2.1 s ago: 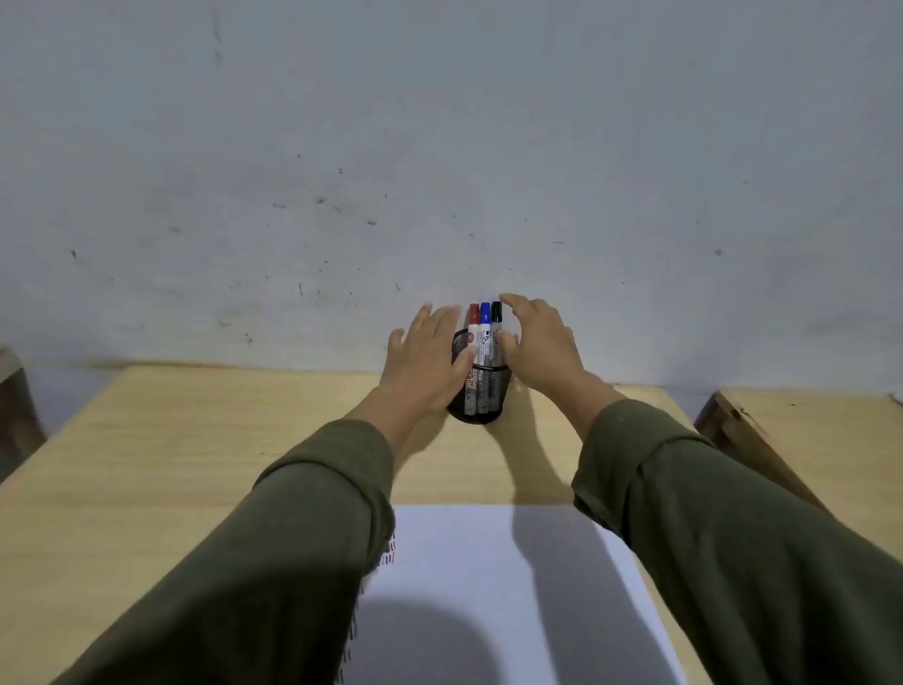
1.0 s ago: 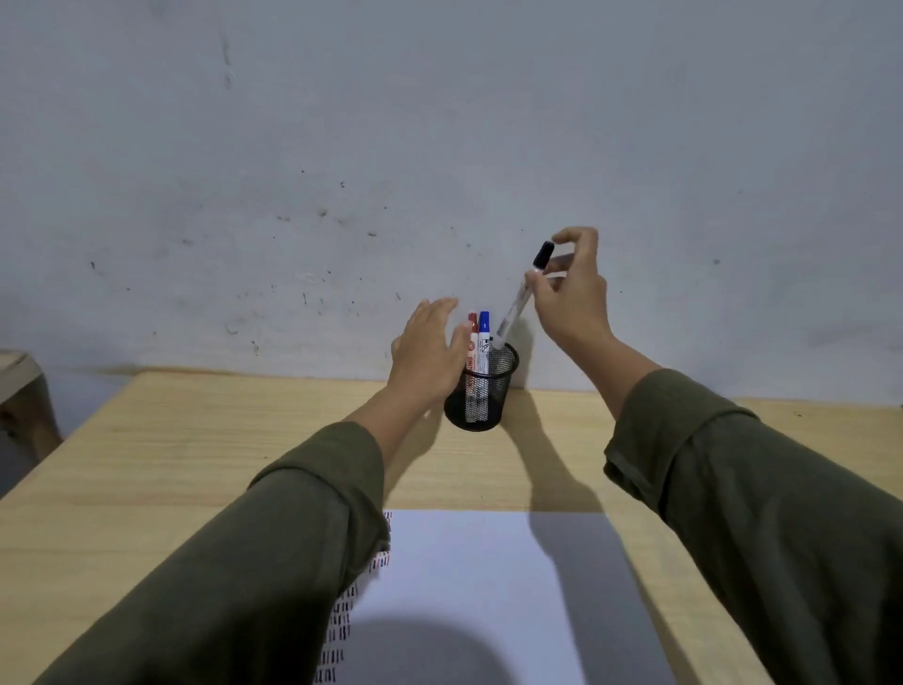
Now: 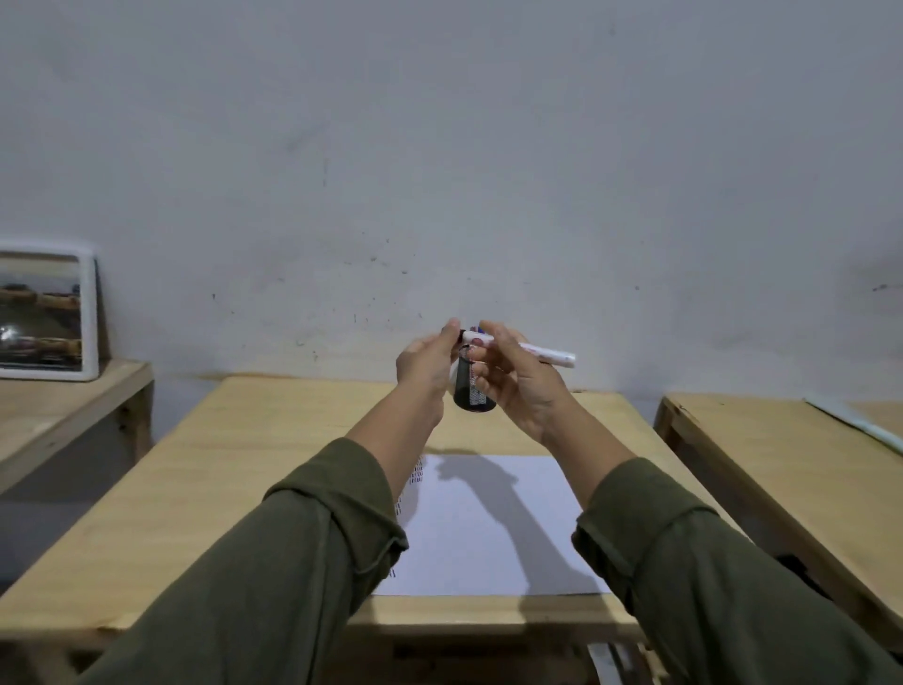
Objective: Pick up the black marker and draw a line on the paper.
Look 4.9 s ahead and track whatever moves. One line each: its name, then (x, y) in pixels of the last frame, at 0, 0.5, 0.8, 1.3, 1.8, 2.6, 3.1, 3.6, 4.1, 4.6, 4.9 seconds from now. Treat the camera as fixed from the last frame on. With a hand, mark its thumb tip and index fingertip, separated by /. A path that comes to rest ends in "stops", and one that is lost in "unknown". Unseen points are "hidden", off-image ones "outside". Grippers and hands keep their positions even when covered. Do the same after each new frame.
black marker: (519, 349) (510, 359) (491, 375) (480, 434) (465, 454) (459, 464) (458, 464) (463, 461) (477, 408) (487, 398) (494, 397)
black marker cap: (460, 336) (451, 343) (428, 364) (362, 449) (368, 467) (368, 467) (368, 467) (368, 463) (403, 399) (433, 393) (437, 394)
left hand: (458, 318)/(459, 333) (444, 333)/(453, 323) (418, 344)/(430, 356) (377, 448)/(375, 450) (390, 475)/(360, 446) (392, 481)/(358, 443) (392, 481)/(357, 443) (374, 459)/(376, 450) (400, 390)/(403, 392) (431, 380)/(434, 390) (437, 384)/(437, 390)
right hand: (493, 326)/(479, 327) (482, 336)/(466, 339) (456, 362)/(437, 363) (442, 437)/(445, 429) (430, 458)/(427, 463) (424, 469)/(419, 471) (423, 469)/(418, 473) (432, 460)/(424, 460) (448, 394)/(433, 394) (456, 389)/(440, 387) (463, 388)/(445, 387)

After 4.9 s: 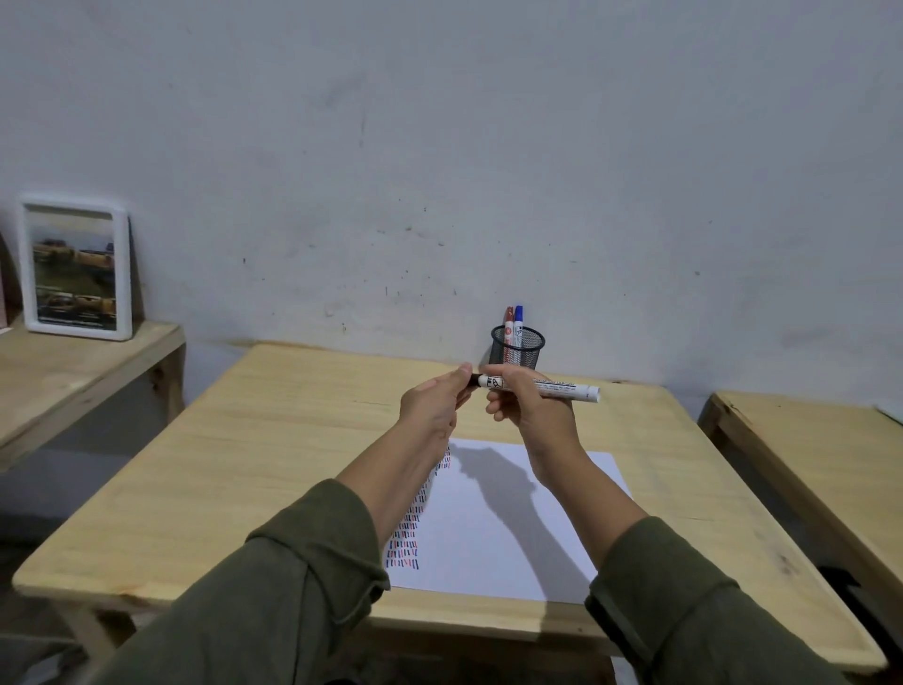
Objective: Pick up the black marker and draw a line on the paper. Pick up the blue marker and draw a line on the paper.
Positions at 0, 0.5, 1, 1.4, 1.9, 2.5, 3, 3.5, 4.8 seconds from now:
black marker: (535, 387) (525, 367) (549, 298) (540, 294) (526, 326) (523, 343) stops
blue marker: (516, 340) (516, 340) (516, 340) (516, 340) (516, 340) (515, 343) (522, 327) (535, 321) (534, 351)
black marker cap: (473, 380) (482, 339) (550, 260) (549, 263) (529, 300) (527, 312) stops
blue marker cap: (518, 314) (518, 314) (518, 314) (518, 314) (518, 314) (516, 315) (532, 300) (522, 276) (472, 328)
left hand: (471, 368)/(472, 375) (479, 328)/(483, 331) (514, 321)/(499, 311) (511, 333)/(498, 321) (511, 334)/(499, 322) (511, 333)/(500, 321) (511, 325)/(495, 315) (516, 270)/(521, 263) (471, 324)/(487, 323)
right hand: (501, 376)/(482, 373) (544, 346)/(510, 351) (538, 317)/(573, 261) (529, 309)/(550, 250) (520, 341)/(526, 291) (522, 331)/(516, 302) (527, 309)/(539, 286) (524, 285)/(538, 268) (520, 326)/(500, 331)

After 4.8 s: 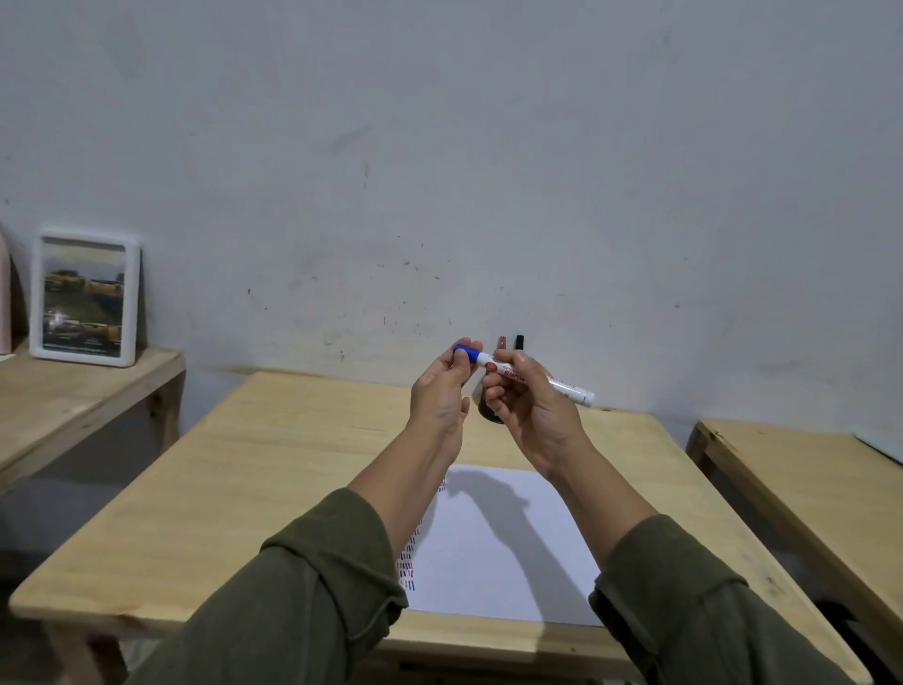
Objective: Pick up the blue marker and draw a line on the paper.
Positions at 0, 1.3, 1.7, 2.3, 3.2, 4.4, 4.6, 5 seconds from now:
blue marker: (525, 374) (492, 472) (492, 477) (481, 482) (482, 483) (511, 430) (513, 435) (519, 454)
blue marker cap: (467, 353) (381, 480) (381, 480) (381, 480) (381, 480) (455, 416) (461, 420) (461, 433)
left hand: (466, 349)/(481, 348) (408, 495)/(371, 462) (411, 503)/(367, 458) (413, 503)/(368, 458) (410, 500)/(370, 458) (450, 406)/(456, 412) (459, 404)/(458, 416) (458, 422)/(465, 423)
right hand: (512, 351)/(493, 356) (456, 470)/(450, 461) (462, 480)/(455, 475) (452, 482)/(446, 480) (456, 481)/(449, 480) (480, 419)/(469, 417) (477, 423)/(463, 419) (482, 435)/(469, 430)

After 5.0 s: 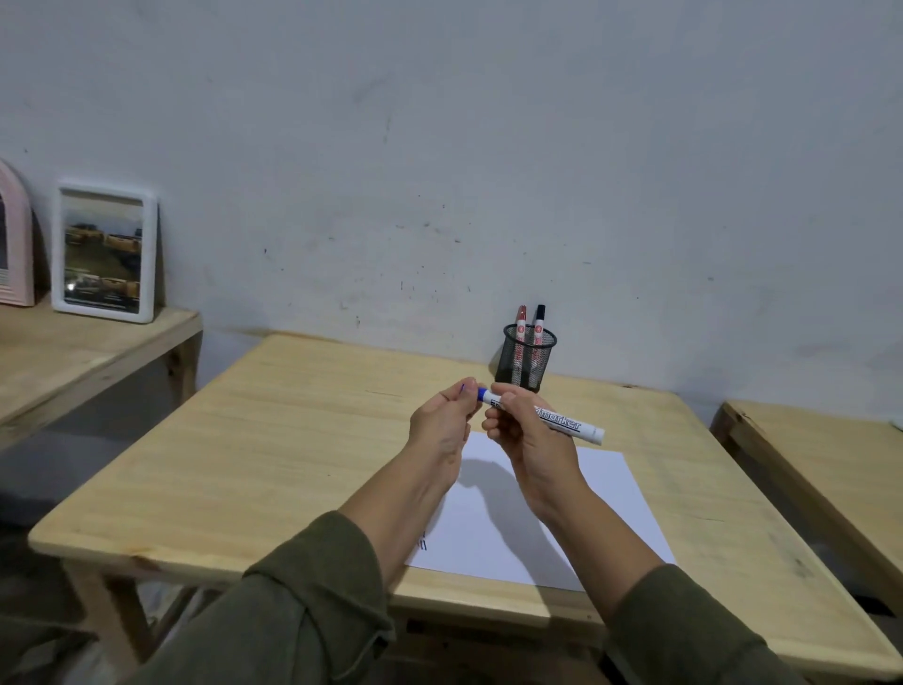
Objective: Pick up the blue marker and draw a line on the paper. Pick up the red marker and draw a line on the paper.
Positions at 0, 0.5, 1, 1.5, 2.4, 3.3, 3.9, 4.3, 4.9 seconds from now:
blue marker: (540, 415) (521, 368) (557, 279) (536, 316) (528, 339) stops
red marker: (519, 345) (519, 345) (519, 345) (519, 345) (524, 341) (525, 324) (545, 391) (540, 386) (545, 420)
blue marker cap: (480, 394) (488, 326) (575, 246) (540, 289) (531, 309) stops
red marker cap: (522, 312) (522, 312) (522, 312) (522, 312) (526, 312) (482, 295) (481, 364) (475, 362) (400, 423)
left hand: (476, 384)/(484, 385) (485, 322)/(493, 309) (518, 314)/(505, 305) (520, 329)/(506, 320) (520, 331)/(507, 322) (493, 289)/(494, 292) (468, 352)/(489, 339) (474, 340)/(486, 354) (414, 420)/(405, 421)
right hand: (502, 397)/(488, 390) (517, 358)/(501, 351) (552, 288)/(583, 223) (533, 318)/(534, 276) (521, 323)/(525, 309) (532, 315)/(528, 308) (537, 365)/(516, 371) (522, 366)/(501, 365) (512, 413)/(508, 405)

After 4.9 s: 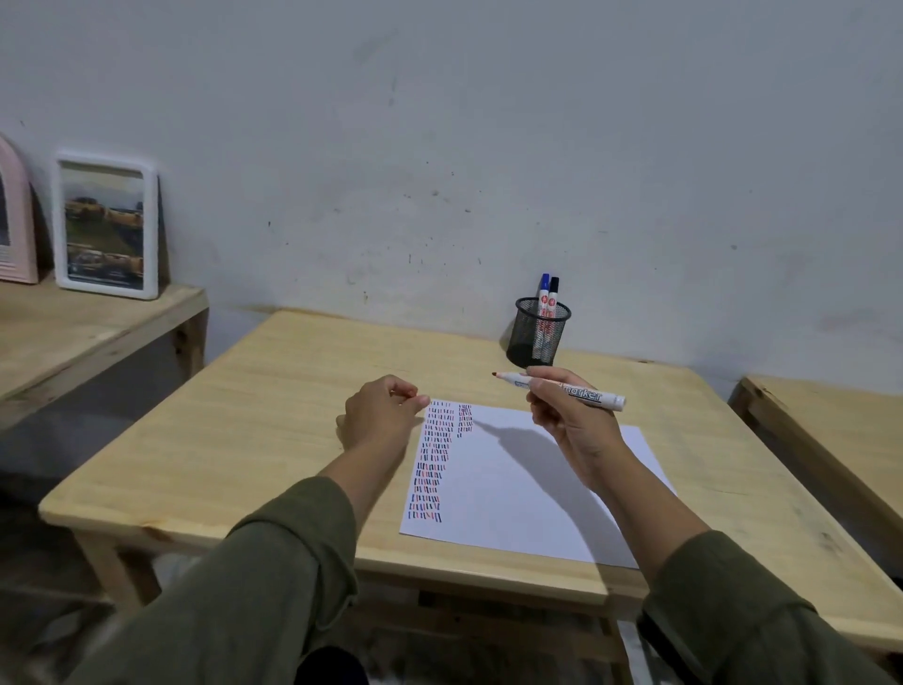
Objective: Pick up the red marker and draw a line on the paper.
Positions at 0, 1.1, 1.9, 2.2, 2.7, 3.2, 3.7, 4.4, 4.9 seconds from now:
red marker: (563, 391) (521, 421) (519, 421) (521, 420) (542, 363) (552, 361) (536, 354) (567, 275) (546, 284)
red marker cap: (412, 395) (407, 408) (407, 408) (406, 406) (451, 345) (484, 344) (474, 335) (584, 233) (555, 253)
left hand: (426, 392)/(417, 394) (442, 426)/(405, 399) (436, 420)/(407, 394) (413, 402)/(420, 395) (445, 335)/(451, 332) (479, 324)/(485, 344) (468, 330)/(472, 322) (534, 287)/(518, 283) (537, 302)/(518, 291)
right hand: (529, 383)/(525, 375) (484, 425)/(477, 426) (484, 426)/(478, 426) (490, 411)/(478, 417) (499, 353)/(489, 343) (507, 353)/(492, 348) (499, 353)/(485, 334) (566, 275)/(591, 216) (546, 286)/(551, 242)

